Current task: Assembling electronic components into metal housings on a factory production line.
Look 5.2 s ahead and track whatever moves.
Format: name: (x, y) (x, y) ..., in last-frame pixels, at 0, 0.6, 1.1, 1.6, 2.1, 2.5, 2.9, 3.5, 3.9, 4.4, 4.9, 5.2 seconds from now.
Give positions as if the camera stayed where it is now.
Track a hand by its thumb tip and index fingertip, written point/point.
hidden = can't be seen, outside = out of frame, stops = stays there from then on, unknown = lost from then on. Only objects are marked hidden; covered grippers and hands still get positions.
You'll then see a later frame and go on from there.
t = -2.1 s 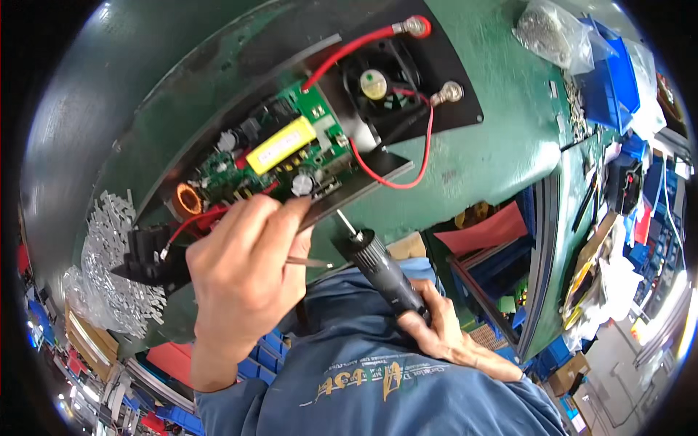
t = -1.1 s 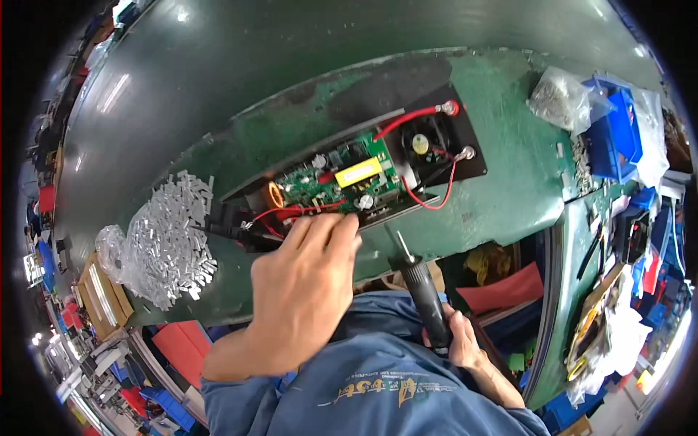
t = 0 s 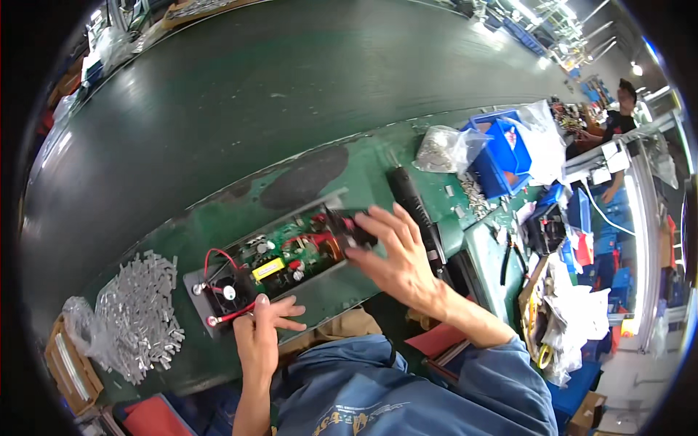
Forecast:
open metal inverter housing with circuit board: (278, 265) (286, 253) stops
black electric screwdriver: (414, 213) (414, 213) (414, 213) (414, 213) (414, 213) (414, 213) (414, 213) (414, 213) (408, 211) (398, 320) (343, 345) (340, 343)
metal tweezers: hidden hidden (221, 329) (225, 306) (228, 302) (245, 296) (253, 299) (255, 295) (245, 304) (255, 300) stops
left hand: (264, 297)/(290, 306) (229, 330)/(248, 319) (185, 325)/(211, 307) (229, 309)/(216, 296) (239, 305)/(233, 293) (255, 301)/(246, 287) (264, 303)/(254, 288) (264, 299)/(254, 286) (250, 304)/(248, 298) (263, 298)/(259, 291) (268, 299)/(261, 290) (270, 298)/(262, 290)
right hand: (359, 263)/(350, 252) (458, 162)/(456, 155) (450, 157)/(453, 158) (464, 145)/(462, 140) (480, 146)/(478, 141) (333, 294)/(324, 286) (315, 300)/(313, 276) (315, 298)/(314, 274) (415, 241)/(429, 218) (384, 356)/(388, 339) (366, 363)/(358, 353) (363, 363)/(355, 349)

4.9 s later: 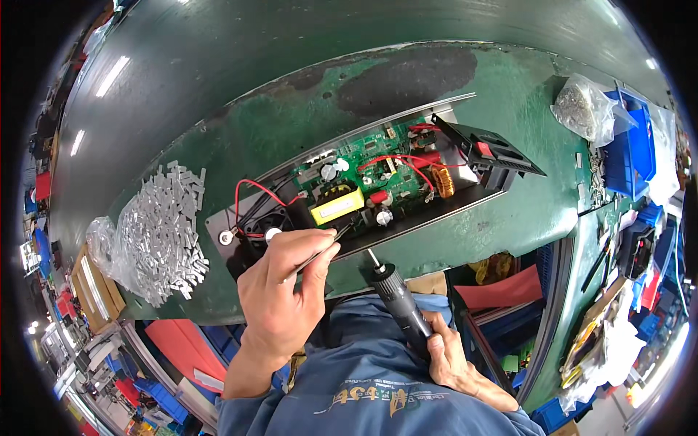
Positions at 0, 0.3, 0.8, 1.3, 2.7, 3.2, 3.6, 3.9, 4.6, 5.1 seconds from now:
black electric screwdriver: (404, 308) (401, 307) (399, 308) (403, 315) (408, 317) (528, 263) (542, 159) (554, 167) stops
metal tweezers: (313, 257) (314, 256) (310, 257) (313, 259) (316, 264) (310, 271) (304, 278) (300, 283) (332, 242) (342, 232)
small metal clip: hidden hidden hidden hidden hidden hidden hidden hidden (421, 227) (425, 245)
left hand: (327, 249)/(320, 241) (331, 248)/(321, 241) (328, 248)/(318, 239) (327, 251)/(322, 243) (330, 253)/(326, 243) (172, 277)/(177, 258) (186, 242)/(182, 237) (271, 284)/(270, 282) (343, 236)/(353, 228) (350, 239)/(346, 214)
right hand: (422, 336)/(415, 317) (419, 336)/(415, 313) (420, 337)/(408, 318) (434, 326)/(397, 329) (435, 311)/(373, 335) (531, 286)/(510, 263) (556, 205)/(571, 189) (397, 293)/(397, 256) (445, 241)/(435, 224) (440, 240)/(428, 223)

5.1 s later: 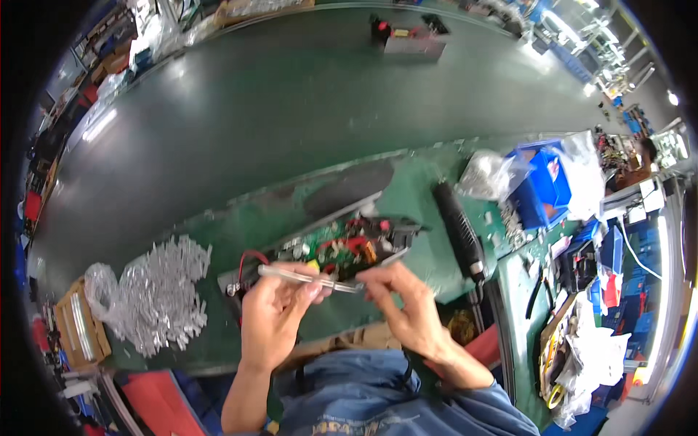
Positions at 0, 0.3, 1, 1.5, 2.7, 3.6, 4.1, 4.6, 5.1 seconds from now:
black electric screwdriver: (459, 229) (459, 229) (459, 229) (453, 300) (395, 338) (394, 342) (394, 339) (397, 343) (450, 250)
metal tweezers: (308, 279) (306, 277) (327, 277) (339, 282) (336, 288) (353, 297) (361, 301) (362, 304) hidden
small metal clip: (359, 287) (360, 286) (356, 263) (358, 262) hidden hidden hidden hidden hidden
left hand: (312, 281)/(310, 270) (317, 284)/(314, 269) (328, 280)/(323, 271) (346, 278)/(341, 267) (348, 280)/(345, 269) (340, 289)/(339, 269) (345, 296)/(351, 273) (352, 293)/(357, 276) (253, 294)/(245, 278)
right hand: (371, 286)/(361, 275) (373, 285)/(361, 276) (463, 258)/(476, 235) (442, 334)/(458, 306) (424, 349)/(395, 357) (413, 358)/(391, 360) (425, 348)/(392, 360) (420, 338)/(373, 362) (466, 277)/(472, 258)

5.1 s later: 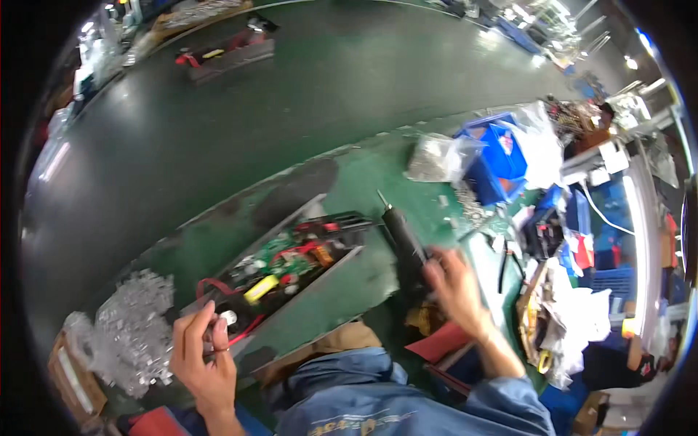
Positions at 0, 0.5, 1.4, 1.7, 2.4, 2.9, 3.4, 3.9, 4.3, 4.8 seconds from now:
open metal inverter housing with circuit board: (229, 52) (229, 52) (284, 89) (370, 117) (339, 122) stops
black electric screwdriver: (406, 245) (401, 238) (401, 238) (401, 238) (401, 238) (401, 238) (401, 238) (401, 238) (401, 238) (363, 344)
metal tweezers: hidden hidden hidden hidden hidden hidden (262, 307) (258, 306) (280, 307) (286, 313)
small metal clip: hidden hidden hidden hidden hidden hidden (324, 307) (308, 295) (301, 281) (303, 279)
left hand: (219, 323)/(208, 309) (201, 350)/(191, 341) (207, 346)/(197, 337) (183, 340)/(177, 334) (154, 343)/(151, 339) (215, 346)/(238, 336) (276, 310)/(269, 296) (277, 309)/(272, 299) (289, 305)/(281, 294) (294, 302)/(291, 288)
right hand: (426, 268)/(430, 248) (303, 88)/(303, 83) (304, 113)/(311, 100) (371, 153)/(375, 134) (343, 262)/(337, 245) (309, 337)/(298, 325) (334, 305)/(323, 300) (365, 288)/(360, 275) (421, 282)/(432, 255) (376, 387)/(379, 361)

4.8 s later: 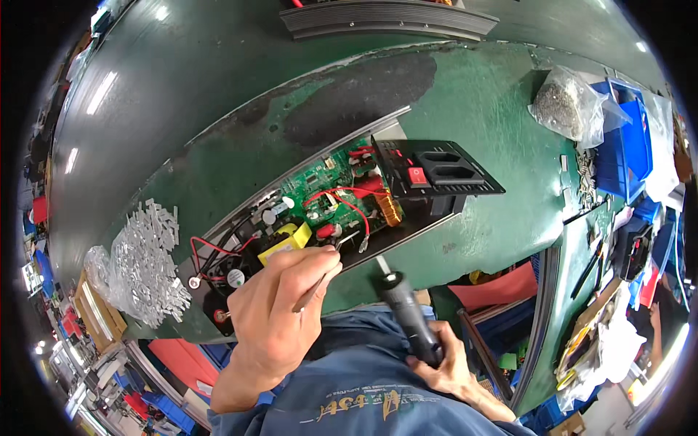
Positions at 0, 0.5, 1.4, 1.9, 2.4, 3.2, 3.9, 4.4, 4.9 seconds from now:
open metal inverter housing with circuit board: (322, 213) (322, 213) (319, 213) (323, 212) (318, 215) (428, 116) outside outside outside
open metal inverter housing with circuit board: (387, 16) (387, 16) (387, 16) (387, 16) (387, 16) (387, 16) (387, 16) (145, 109) (250, 209)
black electric screwdriver: (411, 318) (394, 319) (395, 321) (397, 325) (398, 324) (411, 318) (442, 313) (432, 301) (516, 214)
metal tweezers: (313, 290) (308, 289) (351, 285) (357, 288) (358, 298) (296, 20) outside (165, 64) (256, 110)
left hand: (330, 269)/(325, 255) (325, 267)/(321, 257) (328, 287)/(340, 255) (333, 277)/(341, 251) (337, 277)/(352, 245) (402, 166)/(386, 135) outside (166, 77)/(171, 65) (231, 144)/(244, 116)
right hand: (408, 362)/(422, 331) (421, 348)/(406, 322) (391, 362)/(400, 337) (436, 342)/(394, 343) (426, 328)/(380, 333) (436, 337)/(416, 310) (463, 333)/(444, 307) (459, 318)/(434, 293) (501, 248)/(509, 227)

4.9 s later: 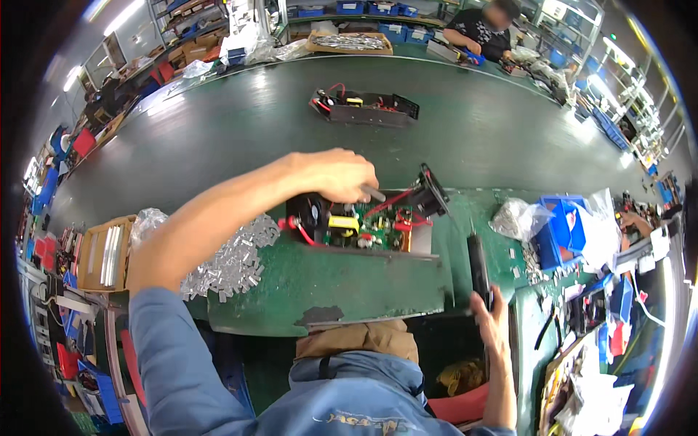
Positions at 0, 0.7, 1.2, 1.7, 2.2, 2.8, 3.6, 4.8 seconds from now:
open metal inverter housing with circuit board: (363, 226) (355, 266) (353, 271) (367, 251) (371, 264) (376, 260) (378, 267) (374, 273)
black electric screwdriver: (480, 278) (467, 244) stops
metal tweezers: (372, 193) (348, 236) (352, 240) (344, 248) (335, 256) (370, 279) (303, 281) (353, 303)
left hand: (358, 200)/(362, 194) (338, 237)/(346, 231) (343, 236)/(343, 228) (335, 245)/(325, 244) (328, 248)/(341, 232) (361, 286)/(352, 271) (328, 298)/(280, 239) (343, 291)/(348, 276)
right hand: (471, 296)/(477, 290) (451, 278)/(449, 260) (454, 276)/(449, 262) (452, 281)/(457, 255) (449, 283)/(439, 269) (471, 295)/(475, 280) (440, 287)/(446, 259) (432, 283)/(436, 254)

